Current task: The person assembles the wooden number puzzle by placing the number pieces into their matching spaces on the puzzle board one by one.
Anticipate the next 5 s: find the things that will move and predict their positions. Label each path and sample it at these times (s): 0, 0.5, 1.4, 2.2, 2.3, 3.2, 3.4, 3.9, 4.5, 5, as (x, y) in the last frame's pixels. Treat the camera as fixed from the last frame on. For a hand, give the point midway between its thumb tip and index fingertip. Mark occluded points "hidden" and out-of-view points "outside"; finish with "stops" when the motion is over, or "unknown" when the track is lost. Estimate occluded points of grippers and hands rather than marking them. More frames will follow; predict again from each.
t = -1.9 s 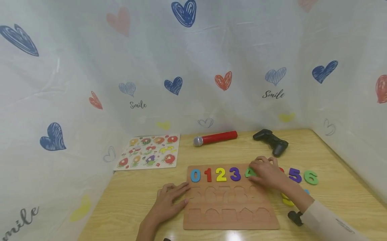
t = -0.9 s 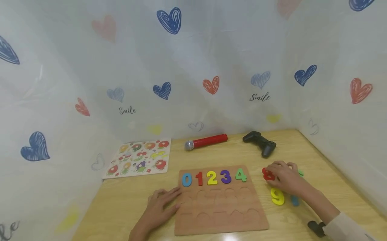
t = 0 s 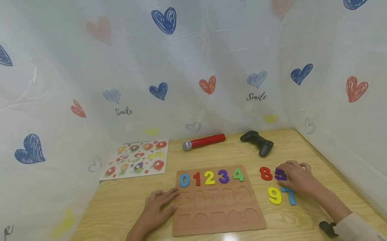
purple number 5 piece: (281, 174) (280, 174) (279, 175) (269, 179) (268, 180) (260, 183) (258, 184) (253, 186) (248, 189) (243, 190)
right hand: (278, 178) (278, 178) (276, 180) (268, 184) (267, 185) (259, 186) (257, 187) (252, 190) (247, 193) (241, 194)

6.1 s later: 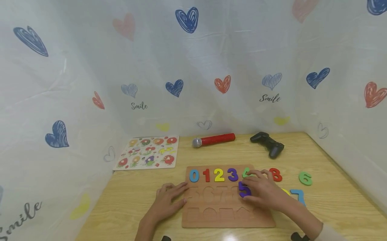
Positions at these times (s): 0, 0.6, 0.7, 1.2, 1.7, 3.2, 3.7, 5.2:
purple number 5 piece: (244, 189) (238, 190) (237, 190) (233, 190) (228, 191) (209, 193) (204, 193) (194, 194)
right hand: (241, 193) (235, 194) (234, 194) (230, 194) (224, 194) (205, 197) (200, 197) (189, 197)

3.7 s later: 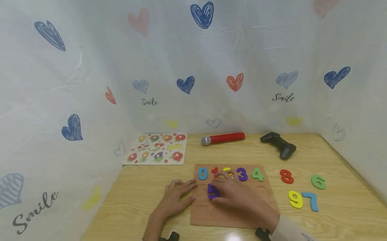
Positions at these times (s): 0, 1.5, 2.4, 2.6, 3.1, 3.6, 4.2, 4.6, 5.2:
purple number 5 piece: (213, 191) (203, 192) stops
right hand: (209, 195) (198, 195) (211, 193) (217, 196) (233, 194) (253, 192) (272, 190) (283, 189) (295, 187)

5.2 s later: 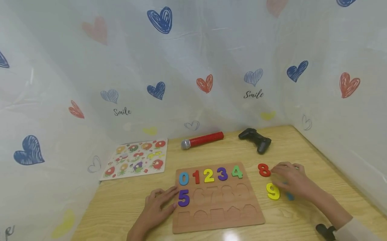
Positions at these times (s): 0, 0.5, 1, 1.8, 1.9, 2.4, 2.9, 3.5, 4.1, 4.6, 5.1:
green number 6 piece: (292, 172) (292, 172) (292, 172) (293, 170) (293, 170) (291, 171) (286, 173) (278, 175) (269, 177) (262, 179) (254, 182)
right hand: (271, 180) (278, 177) (283, 175) (291, 172) (291, 173) (289, 175) (284, 177) (276, 179) (268, 181) (260, 183) (253, 186)

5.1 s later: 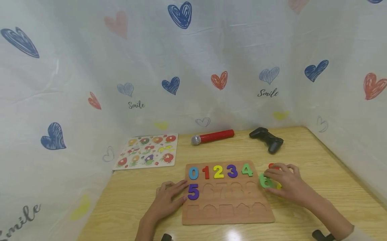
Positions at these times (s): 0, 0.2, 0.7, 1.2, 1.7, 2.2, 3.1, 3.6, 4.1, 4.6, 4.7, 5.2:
green number 6 piece: (266, 181) (263, 181) (257, 183) (249, 185) (240, 186) (233, 188) (220, 189) (215, 189) (210, 189) stops
right hand: (264, 185) (261, 186) (254, 187) (245, 189) (237, 190) (229, 191) (216, 192) (211, 192) (207, 193) stops

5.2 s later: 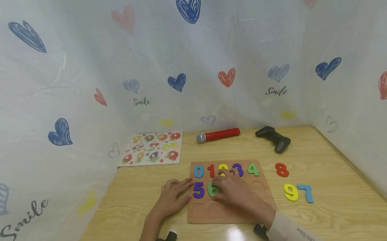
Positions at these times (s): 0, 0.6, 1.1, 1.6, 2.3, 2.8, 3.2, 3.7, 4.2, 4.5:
right hand: (210, 194) (218, 192) (234, 190) (251, 193) (272, 191) (284, 193) (292, 194) (298, 195) (303, 196) (304, 196)

